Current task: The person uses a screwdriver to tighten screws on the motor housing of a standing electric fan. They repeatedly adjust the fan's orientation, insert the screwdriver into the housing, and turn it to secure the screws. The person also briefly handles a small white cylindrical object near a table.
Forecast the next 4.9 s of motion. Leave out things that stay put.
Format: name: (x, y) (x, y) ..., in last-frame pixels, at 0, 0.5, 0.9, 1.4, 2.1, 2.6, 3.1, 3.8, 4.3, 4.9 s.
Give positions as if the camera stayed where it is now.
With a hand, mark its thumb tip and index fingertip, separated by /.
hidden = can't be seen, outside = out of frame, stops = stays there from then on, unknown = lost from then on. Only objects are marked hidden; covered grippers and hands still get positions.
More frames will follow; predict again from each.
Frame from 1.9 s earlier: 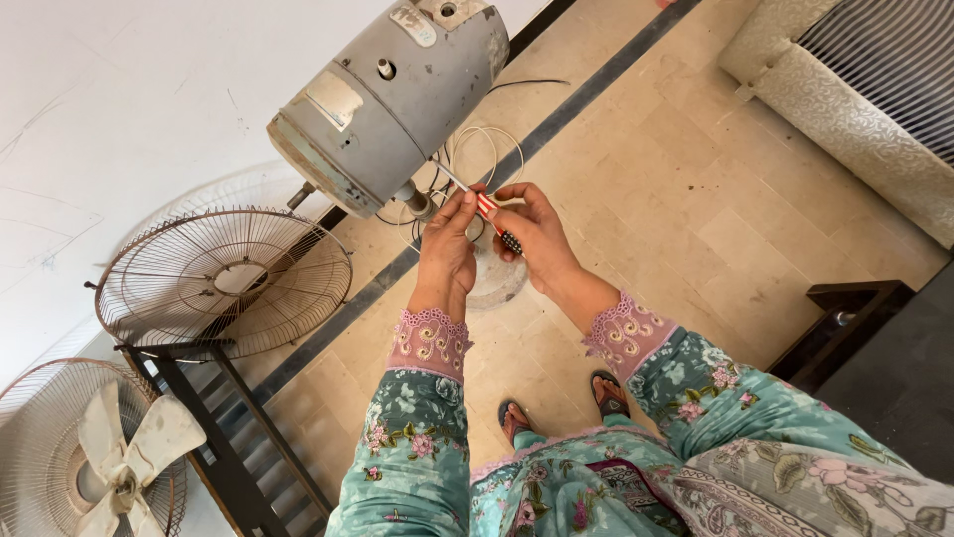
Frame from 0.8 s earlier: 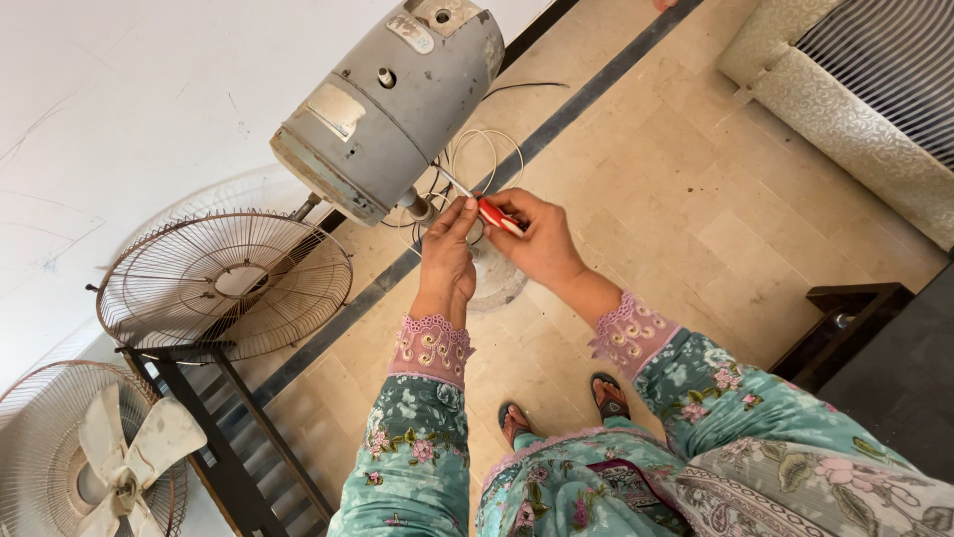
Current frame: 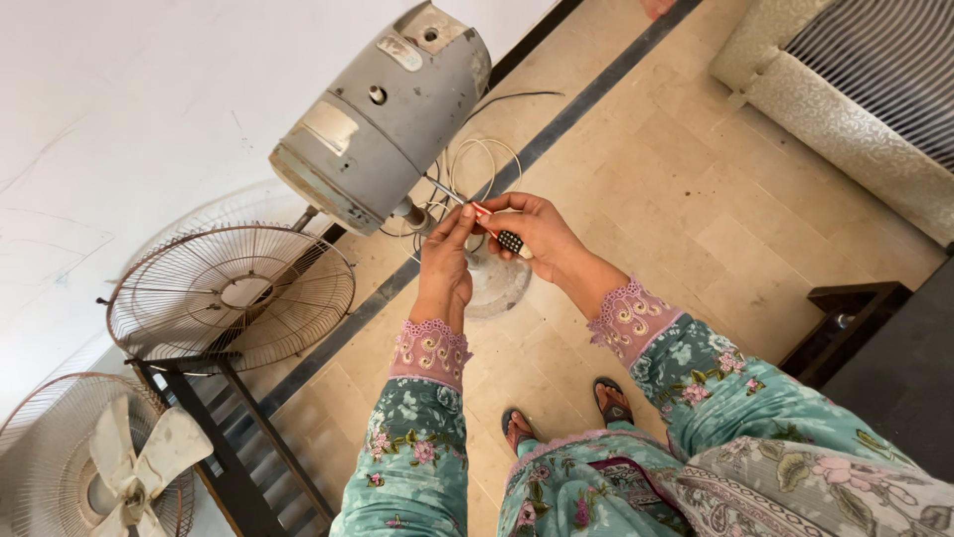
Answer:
red and white striped screwdriver: (479, 213) (479, 228) (464, 282) (434, 379) (390, 515) outside outside outside outside outside
left hand: (467, 209)/(475, 205) (466, 226)/(466, 218) (462, 296)/(453, 263) (445, 376)/(429, 346) (386, 499)/(378, 470) (367, 536)/(354, 512) outside outside outside outside
right hand: (485, 215)/(480, 211) (483, 247)/(485, 221) (480, 306)/(470, 275) (438, 410)/(433, 384) outside outside outside outside outside outside

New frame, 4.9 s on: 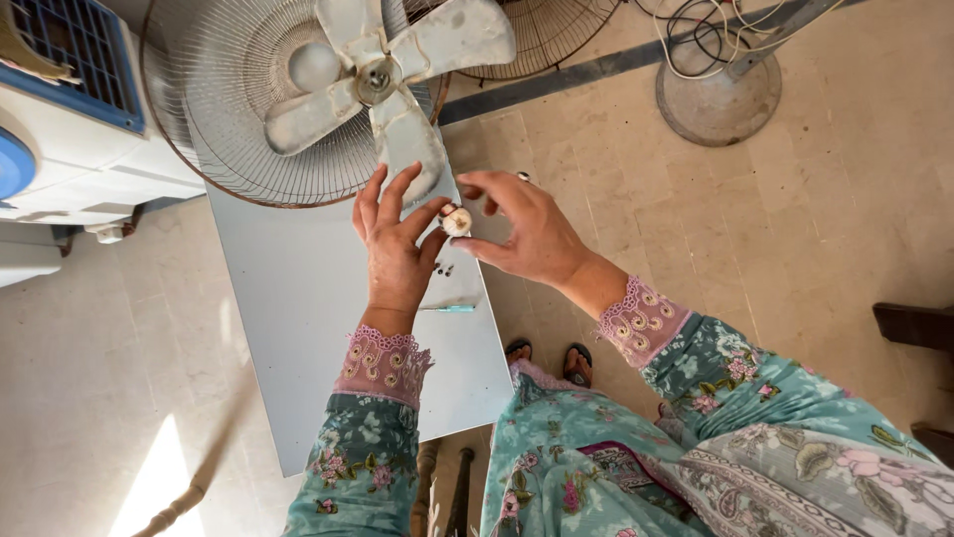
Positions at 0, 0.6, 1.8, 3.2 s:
red and white striped screwdriver: (456, 222) (427, 254) (600, 252) outside
small curved metal bracket: hidden (433, 285) (649, 212) outside
left hand: (446, 234)/(447, 203) (425, 265)/(423, 243) (590, 264)/(602, 241) outside
right hand: (465, 248)/(469, 187) (446, 282)/(448, 282) (651, 211)/(645, 199) outside

